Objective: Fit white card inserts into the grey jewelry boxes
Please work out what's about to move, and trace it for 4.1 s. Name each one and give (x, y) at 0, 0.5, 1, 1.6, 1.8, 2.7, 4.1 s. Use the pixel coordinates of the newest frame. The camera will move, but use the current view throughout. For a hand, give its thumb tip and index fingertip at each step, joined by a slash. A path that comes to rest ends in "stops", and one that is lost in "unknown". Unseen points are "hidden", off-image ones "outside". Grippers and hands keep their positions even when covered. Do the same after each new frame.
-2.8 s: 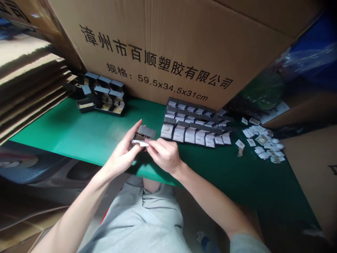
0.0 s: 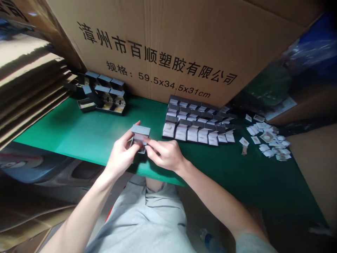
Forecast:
grey hinged jewelry box: (140, 138) (142, 139) (139, 140) (141, 140) (141, 140) (143, 140) (128, 133)
white card lid liner: (141, 139) (141, 139) (139, 140) (141, 140) (141, 140) (143, 139) (130, 132)
left hand: (144, 140)/(139, 123) (140, 142)/(139, 122) (145, 141)/(140, 123) (140, 142)/(139, 122) (141, 143)/(141, 123) (141, 143)/(142, 126) (136, 133)/(126, 118)
right hand: (147, 146)/(143, 139) (146, 148)/(140, 135) (150, 150)/(141, 136) (151, 149)/(141, 135) (150, 150)/(141, 137) (155, 147)/(143, 136) (158, 141)/(154, 143)

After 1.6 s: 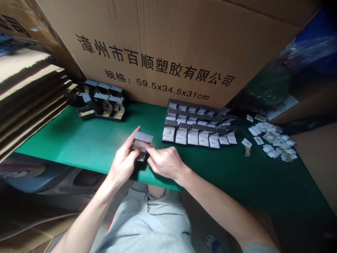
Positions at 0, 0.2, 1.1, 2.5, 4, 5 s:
grey hinged jewelry box: (141, 145) (141, 146) (143, 146) (128, 140) (132, 143) (133, 142)
white card lid liner: (141, 145) (141, 146) (143, 144) (130, 138) (134, 140) (135, 140)
left hand: (140, 148)/(138, 128) (141, 149)/(140, 129) (141, 150)/(142, 132) (135, 140)/(126, 125) (139, 142)/(131, 127) (134, 137)/(131, 126)
right hand: (151, 155)/(141, 141) (150, 156)/(141, 143) (155, 152)/(143, 142) (158, 146)/(155, 148) (255, 132)/(256, 127) (248, 132)/(252, 131)

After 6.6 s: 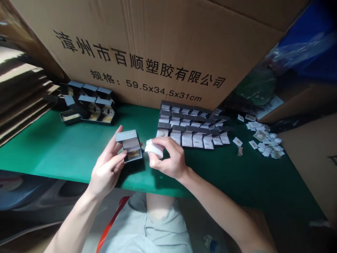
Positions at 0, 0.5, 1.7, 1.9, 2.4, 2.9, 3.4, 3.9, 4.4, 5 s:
grey hinged jewelry box: (130, 145) (130, 144) (136, 144) (138, 144) (143, 149) (143, 148) (144, 150) (143, 148) (143, 148) (140, 147)
white card lid liner: (131, 143) (130, 141) (136, 142) (137, 142) (142, 146) (140, 145) (141, 148) (139, 145) stops
white slotted ring insert: (154, 148) (152, 152) (144, 152) (144, 151) (141, 155) (143, 158) (143, 159) (141, 156) (141, 155) (141, 153)
left hand: (129, 148)/(122, 129) (129, 146)/(125, 128) (127, 147)/(127, 129) (131, 149)/(125, 129) (137, 152)/(132, 132) (134, 151)/(130, 133) (135, 153)/(133, 134) (136, 156)/(133, 133) (138, 157)/(133, 133) (140, 162)/(127, 131)
right hand: (151, 154)/(150, 145) (152, 144)/(147, 147) (144, 158)/(142, 154) (145, 157)/(141, 154) (143, 160)/(139, 158) (143, 163)/(140, 158) (143, 164)/(136, 159) (143, 162)/(137, 156) (142, 161)/(135, 156) (140, 160)/(147, 155)

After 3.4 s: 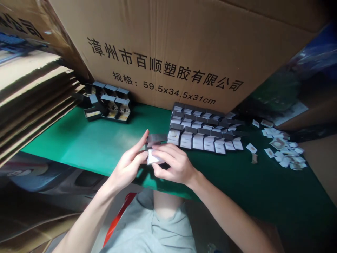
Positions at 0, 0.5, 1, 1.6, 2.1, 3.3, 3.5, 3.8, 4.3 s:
grey hinged jewelry box: (156, 148) (155, 145) (155, 145) (154, 144) (149, 141) (147, 145) (146, 145) (148, 146) (149, 146)
white card lid liner: (154, 145) (152, 142) (152, 142) (152, 142) (150, 138) (149, 143) (147, 144) (150, 144) (151, 143)
white slotted ring insert: (155, 156) (153, 153) (153, 152) (154, 150) (150, 149) (145, 153) (142, 151) (145, 154) (147, 152)
left hand: (149, 149)/(146, 131) (149, 152)/(146, 130) (151, 153)/(146, 130) (153, 159)/(142, 128) (150, 155)/(145, 130) (146, 157)/(146, 131) (146, 156)/(147, 131) (145, 161)/(147, 132) (147, 157)/(148, 132)
right hand: (155, 161)/(149, 155) (156, 159)/(150, 152) (154, 157)/(148, 152) (153, 156)/(160, 152) (161, 152)/(159, 154) (159, 163)/(152, 161) (156, 165)/(147, 160) (158, 163)/(152, 163) (157, 157)/(156, 159)

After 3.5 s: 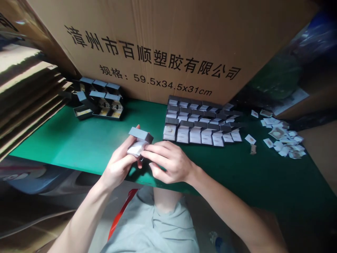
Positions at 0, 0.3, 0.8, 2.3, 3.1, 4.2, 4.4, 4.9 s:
grey hinged jewelry box: (140, 143) (141, 144) (143, 143) (146, 140) (146, 140) (145, 142) stops
white slotted ring insert: (136, 149) (138, 152) (140, 150) (146, 147) (146, 147) (144, 150) stops
left hand: (140, 154)/(140, 129) (139, 159)/(141, 129) (141, 155)/(142, 129) (141, 154)/(138, 124) (146, 154)/(139, 124) (139, 155)/(141, 132) (140, 154)/(141, 131) (144, 158)/(142, 129)
right hand: (151, 163)/(141, 158) (153, 161)/(146, 161) (151, 154)/(150, 157) (154, 150)/(149, 147) (155, 151)/(150, 149) (150, 155)/(148, 153) (151, 155)/(146, 152) (150, 157)/(145, 155)

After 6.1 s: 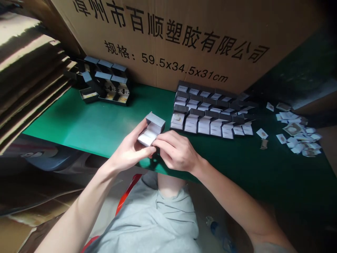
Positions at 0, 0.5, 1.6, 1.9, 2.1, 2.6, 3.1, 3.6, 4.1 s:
grey hinged jewelry box: (151, 130) (151, 129) (150, 128) (150, 128) (150, 127) (152, 126) (148, 128) (138, 129) (136, 128)
white card lid liner: (154, 128) (154, 127) (153, 126) (153, 126) (152, 125) (153, 123) (149, 125) (141, 128) (138, 127)
white slotted ring insert: (147, 137) (147, 136) (147, 135) (147, 135) (146, 134) (151, 132) (149, 137) (140, 138) (137, 137)
left hand: (158, 150)/(156, 120) (148, 146)/(154, 120) (154, 145)/(151, 117) (155, 144)/(151, 116) (156, 144)/(149, 114) (153, 137)/(149, 112) (153, 137)/(146, 112) (150, 134)/(137, 120) (146, 128)/(135, 122)
right hand: (161, 146)/(151, 149) (164, 145)/(152, 148) (158, 149)/(152, 148) (159, 148)/(154, 148) (162, 145)/(155, 144) (164, 142)/(157, 141) (157, 136)/(165, 150) (154, 142)/(166, 155) (153, 144)/(164, 155)

